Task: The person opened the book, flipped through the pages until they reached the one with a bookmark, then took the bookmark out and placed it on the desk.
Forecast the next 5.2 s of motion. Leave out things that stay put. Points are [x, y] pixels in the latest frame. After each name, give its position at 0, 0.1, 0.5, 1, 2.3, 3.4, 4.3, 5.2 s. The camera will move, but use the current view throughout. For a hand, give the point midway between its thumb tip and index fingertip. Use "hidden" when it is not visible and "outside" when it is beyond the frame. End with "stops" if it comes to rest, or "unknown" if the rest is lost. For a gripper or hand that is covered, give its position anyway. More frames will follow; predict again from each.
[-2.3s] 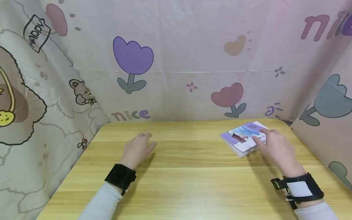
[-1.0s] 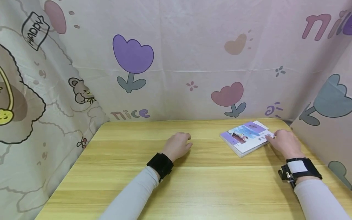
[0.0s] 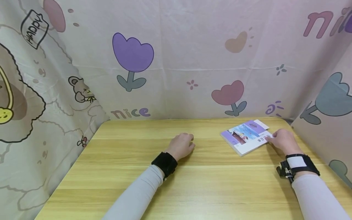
purple and white paperback book: [247, 137] [247, 137] [246, 138] [239, 139] [218, 142] [211, 144] [206, 148] [203, 156]
left hand: [190, 144] [190, 144] [191, 144] [191, 145] [193, 146] [191, 150] [186, 159] [184, 177]
right hand: [271, 142] [270, 142] [270, 142] [260, 139] [236, 140] [228, 139] [221, 139] [212, 140]

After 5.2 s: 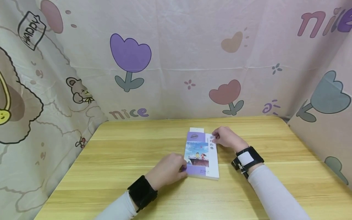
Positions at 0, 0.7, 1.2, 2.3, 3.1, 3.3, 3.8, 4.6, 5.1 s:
purple and white paperback book: [201, 155] [201, 160] [201, 164] [200, 167] [202, 167] [203, 166] [204, 166] stops
left hand: [182, 176] [184, 186] [184, 193] [186, 193] [189, 193] [190, 192] [192, 191] stops
right hand: [210, 139] [205, 142] [205, 145] [206, 148] [207, 146] stops

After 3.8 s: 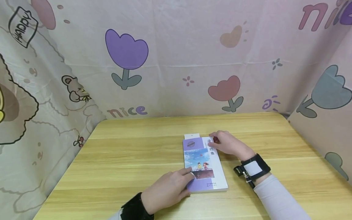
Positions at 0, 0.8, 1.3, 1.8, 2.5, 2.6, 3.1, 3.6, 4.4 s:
left hand: [191, 190] [192, 190] [193, 190] [193, 189] [194, 189] [194, 189] [193, 185] [191, 183] [186, 172]
right hand: [206, 141] [208, 141] [208, 141] [209, 140] [210, 138] [209, 137] [210, 134] [210, 132] [205, 135]

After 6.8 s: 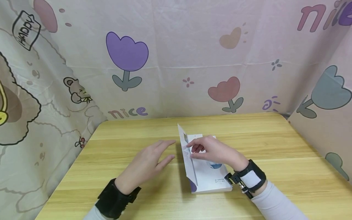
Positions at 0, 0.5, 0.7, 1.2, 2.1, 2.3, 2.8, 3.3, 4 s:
purple and white paperback book: [203, 163] [202, 163] [200, 164] [197, 163] [193, 163] stops
left hand: [171, 150] [168, 147] [168, 146] [167, 149] [164, 155] [166, 157] [168, 160] [170, 165] [171, 169]
right hand: [186, 154] [184, 158] [183, 162] [182, 166] [181, 172] [180, 172] [180, 175] [180, 175] [200, 153]

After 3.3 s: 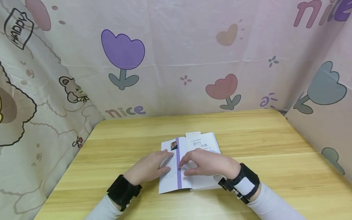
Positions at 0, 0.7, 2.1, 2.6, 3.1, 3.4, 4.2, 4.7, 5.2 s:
right hand: [179, 173] [199, 151] [216, 147] [214, 143] [211, 142] [212, 143] [214, 140] [211, 140] [207, 142]

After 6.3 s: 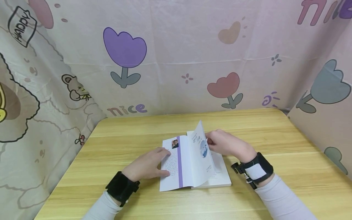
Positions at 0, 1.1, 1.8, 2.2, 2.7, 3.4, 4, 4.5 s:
left hand: [166, 166] [165, 166] [162, 167] [161, 166] [158, 161] [155, 158] [162, 158] [166, 162]
right hand: [203, 146] [191, 156] [187, 157] [186, 159] stops

